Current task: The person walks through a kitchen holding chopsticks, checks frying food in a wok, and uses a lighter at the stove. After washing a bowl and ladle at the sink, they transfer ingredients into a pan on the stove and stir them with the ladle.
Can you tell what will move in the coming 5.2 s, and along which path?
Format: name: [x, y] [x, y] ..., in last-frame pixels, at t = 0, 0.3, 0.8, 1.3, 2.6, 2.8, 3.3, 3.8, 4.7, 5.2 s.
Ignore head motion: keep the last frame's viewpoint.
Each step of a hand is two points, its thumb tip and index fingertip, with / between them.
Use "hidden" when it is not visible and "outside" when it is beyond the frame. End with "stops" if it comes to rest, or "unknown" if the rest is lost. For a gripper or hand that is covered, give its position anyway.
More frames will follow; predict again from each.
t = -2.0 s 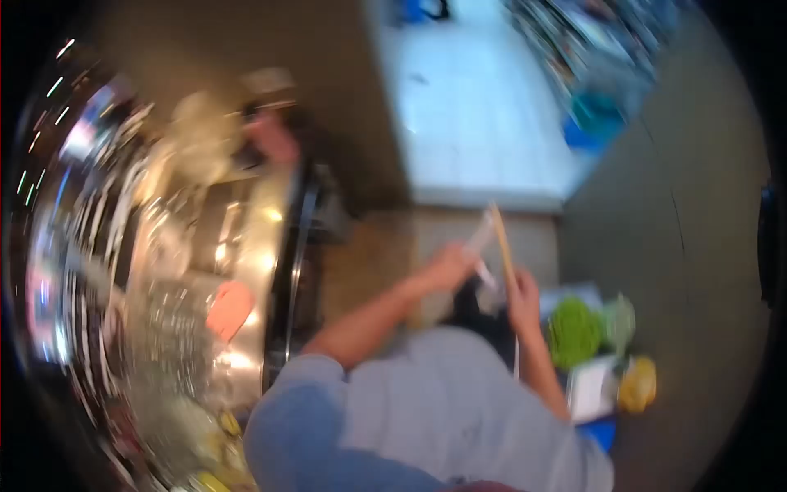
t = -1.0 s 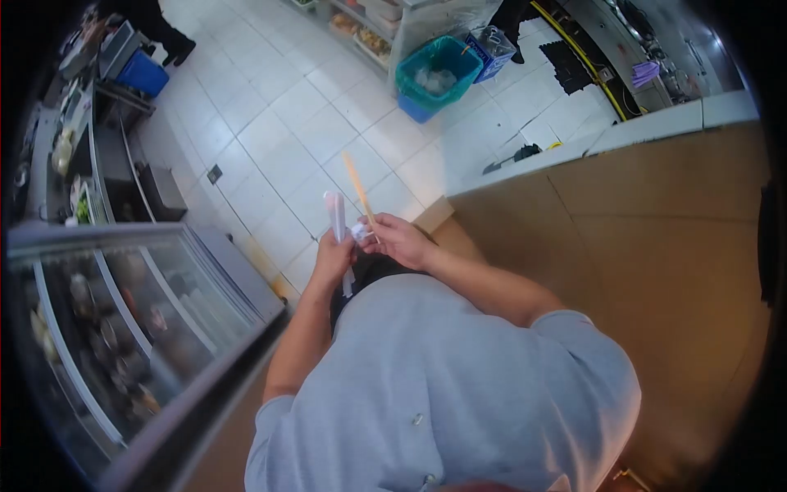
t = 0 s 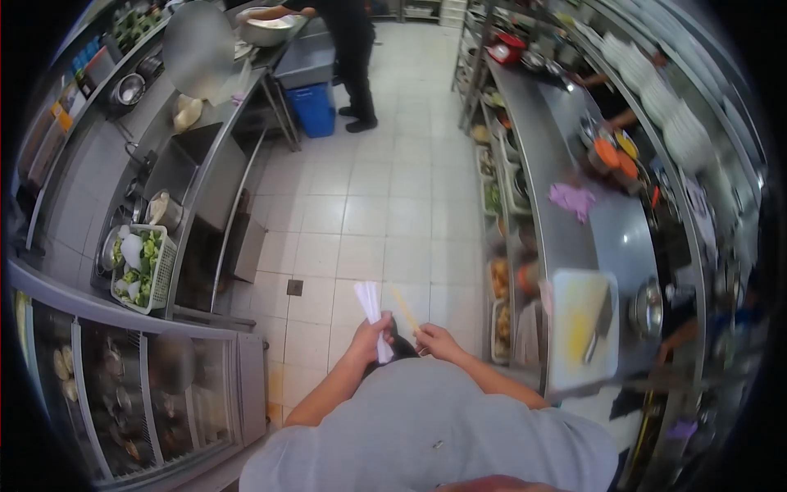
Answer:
pair of wooden chopsticks: [407, 314] [417, 203] [404, 98] [413, 37] outside outside outside outside outside outside
bundle of white paper-wrapped chopsticks: [374, 320] [400, 181] [384, 88] [403, 37] outside outside outside outside outside outside
left hand: [387, 313]/[389, 316] [415, 187]/[412, 192] [394, 85]/[394, 89] [410, 36]/[410, 39] outside outside outside outside outside outside
right hand: [418, 335]/[417, 340] [422, 217]/[421, 223] [445, 79]/[443, 83] [419, 37]/[416, 41] outside outside outside outside outside outside

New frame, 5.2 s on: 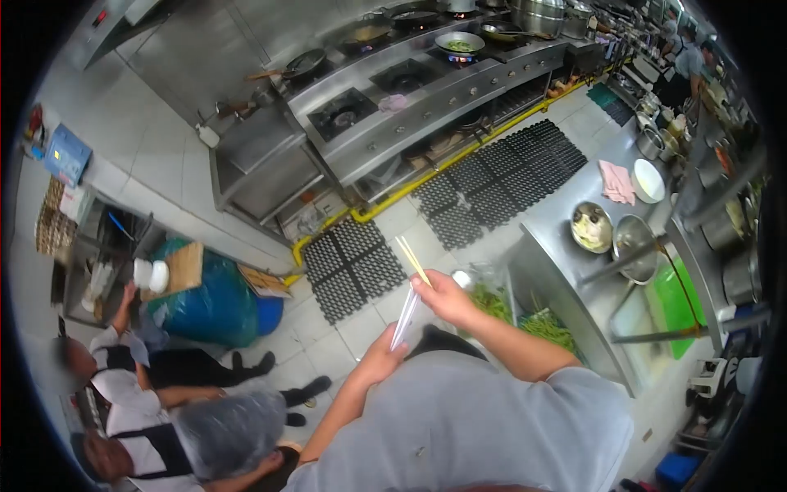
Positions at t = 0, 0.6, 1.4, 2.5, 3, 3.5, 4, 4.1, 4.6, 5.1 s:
pair of wooden chopsticks: [413, 262] [415, 115] [593, 90] [649, 113] [599, 56] [534, 37] [493, 30] [489, 30] [479, 29] [468, 34]
bundle of white paper-wrapped chopsticks: [405, 317] [389, 146] [582, 59] [709, 74] hidden hidden hidden hidden hidden hidden
left hand: [408, 346]/[407, 328] [377, 155]/[383, 147] [565, 57]/[569, 59] [679, 66]/[679, 64] [601, 56]/[601, 60] [538, 35]/[538, 38] [499, 30]/[501, 34] [495, 30]/[497, 34] [489, 28]/[491, 32] [485, 35]/[487, 38]
right hand: [414, 284]/[412, 285] [406, 127]/[409, 128] [581, 86]/[583, 92] [642, 105]/[638, 108] [602, 60]/[598, 63] [545, 44]/[542, 47] [503, 33]/[503, 37] [499, 33]/[500, 36] [496, 33]/[497, 36] [488, 39]/[491, 43]

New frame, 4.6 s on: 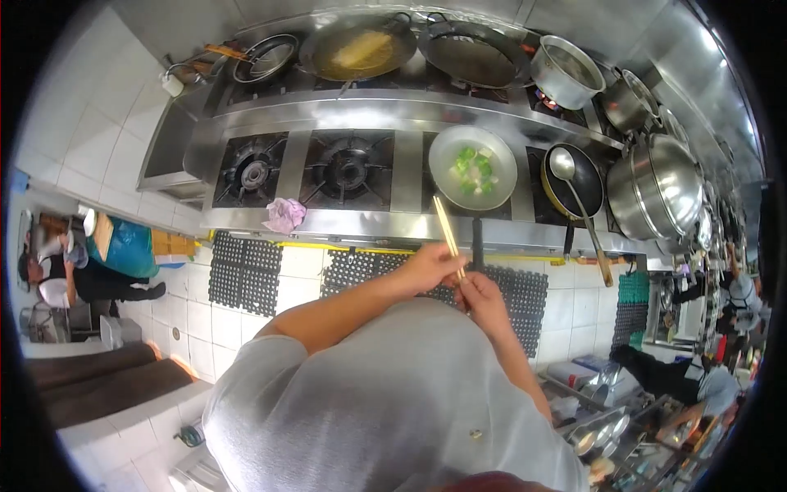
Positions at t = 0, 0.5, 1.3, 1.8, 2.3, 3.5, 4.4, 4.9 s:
pair of wooden chopsticks: [449, 236] [392, 250] [362, 216] [379, 245] [350, 213] [281, 45] [236, 53] [246, 72]
golden spring rolls: [363, 50] [363, 50] [363, 50] [363, 50] [363, 50] [346, 46] [326, 45] [299, 45]
left hand: [463, 256]/[464, 262] [418, 284]/[423, 284] [340, 218]/[342, 220] [355, 243]/[357, 244] [321, 210]/[325, 209] [264, 57]/[265, 58] [229, 65]/[231, 68] [229, 81]/[228, 80]
right hand: [463, 279]/[455, 286] [419, 290]/[415, 299] [379, 251]/[378, 251] [371, 277]/[370, 277] [360, 234]/[360, 234] [377, 81]/[370, 84] [414, 37]/[410, 44] [392, 15]/[403, 24]

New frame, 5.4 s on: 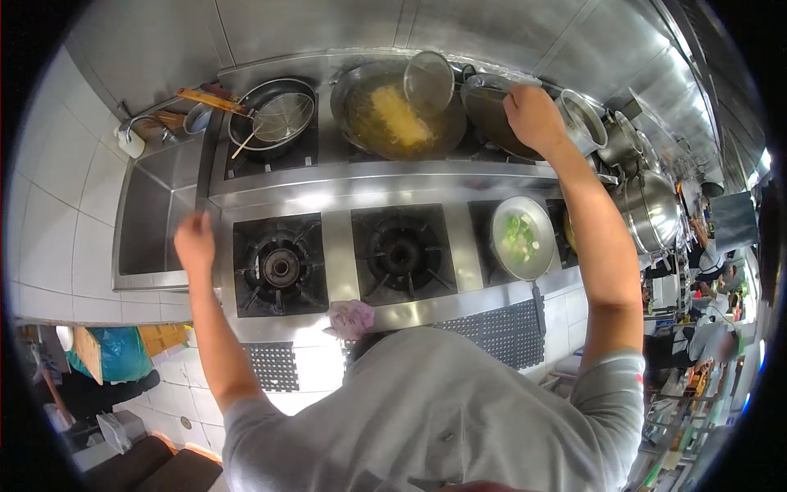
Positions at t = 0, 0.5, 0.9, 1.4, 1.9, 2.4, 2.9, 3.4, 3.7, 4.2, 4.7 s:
metal mesh skimmer: [428, 84] [373, 101] [363, 112] [385, 94] [435, 81] [426, 89] [370, 94] [407, 72] [407, 89] [417, 90] [389, 106]
golden spring rolls: [400, 116] [400, 116] [400, 116] [400, 116] [400, 116] [400, 116] [400, 116] [400, 116] [400, 116] [400, 116] [395, 133]
left hand: [205, 216]/[200, 216] [232, 405]/[238, 408] [300, 418]/[304, 422] [280, 384]/[283, 386] [295, 393]/[298, 395] [295, 390]/[296, 389] [298, 386]/[300, 386] [304, 397]/[307, 399] [303, 391]/[306, 392] [305, 390]/[307, 392] [304, 383]/[306, 383]
right hand: [507, 95]/[514, 101] [420, 91]/[424, 90] [411, 94]/[409, 92] [457, 86]/[454, 84] [482, 103]/[482, 104] [482, 111]/[481, 110] [435, 105]/[434, 103] [464, 79]/[463, 77] [469, 93]/[468, 91] [480, 80]/[478, 76] [445, 100]/[445, 99]

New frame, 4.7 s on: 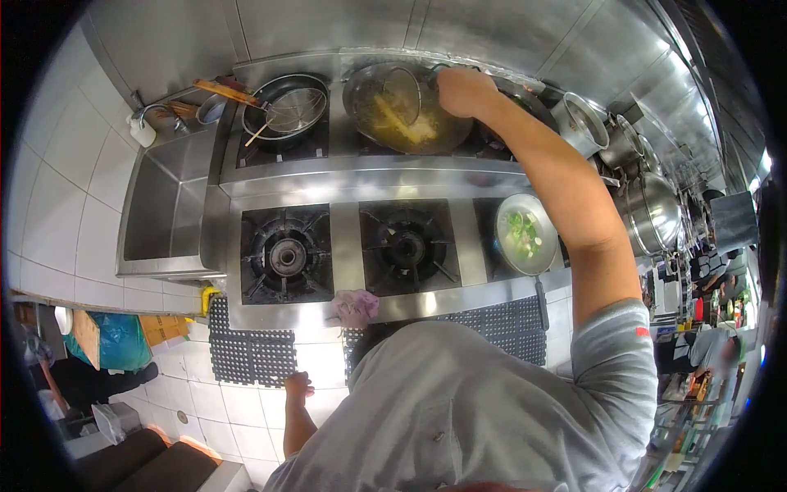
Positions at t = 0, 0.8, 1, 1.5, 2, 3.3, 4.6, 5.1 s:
metal mesh skimmer: [401, 96] [424, 86] [429, 78] [419, 88] [414, 96] [412, 73] [303, 109] [303, 109]
left hand: [306, 374]/[307, 374] [301, 374]/[303, 376] [299, 366]/[300, 368] [305, 380]/[307, 383] [304, 374]/[307, 377] [302, 374]/[302, 374] [366, 378]/[363, 382] [475, 343]/[469, 342]
right hand: [453, 92]/[453, 91] [492, 81]/[494, 82] [487, 82]/[490, 81] [475, 90]/[475, 88] [476, 106]/[475, 106] [481, 142]/[482, 145] [454, 358]/[441, 345] [573, 366]/[567, 362]

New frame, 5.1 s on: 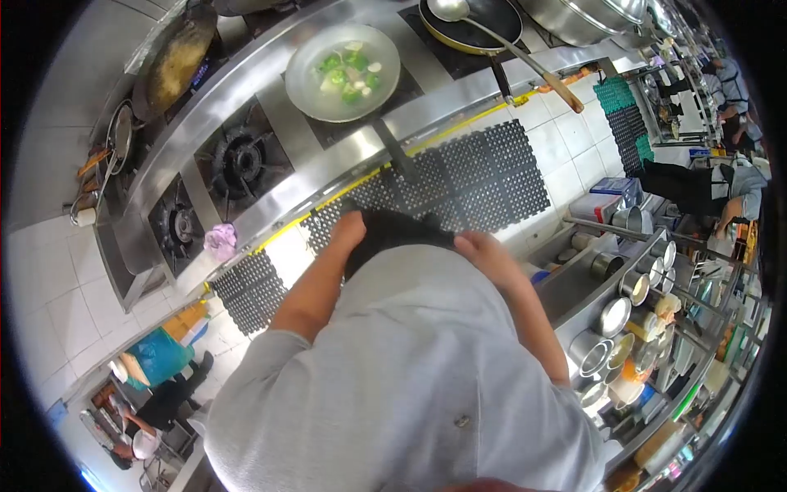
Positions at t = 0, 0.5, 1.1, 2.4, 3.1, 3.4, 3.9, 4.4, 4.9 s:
long metal ladle with wooden handle: [510, 48] [510, 48] [510, 48] [510, 48] [502, 45] [484, 42] [417, 59] [421, 98] [425, 64]
left hand: [358, 223]/[356, 223] [359, 238]/[357, 238] [447, 283]/[445, 236] [669, 411]/[686, 376] [373, 141]/[375, 147] [398, 139]/[412, 146] [394, 141]/[412, 152] [392, 242]/[393, 249] [399, 264]/[403, 268]
right hand: [456, 240]/[457, 231] [483, 182]/[481, 170] [550, 172]/[549, 170] [559, 190]/[559, 194] [555, 67]/[537, 75] [543, 82]/[527, 78] [483, 96]/[475, 71] [461, 116]/[462, 121] [490, 103]/[485, 97]

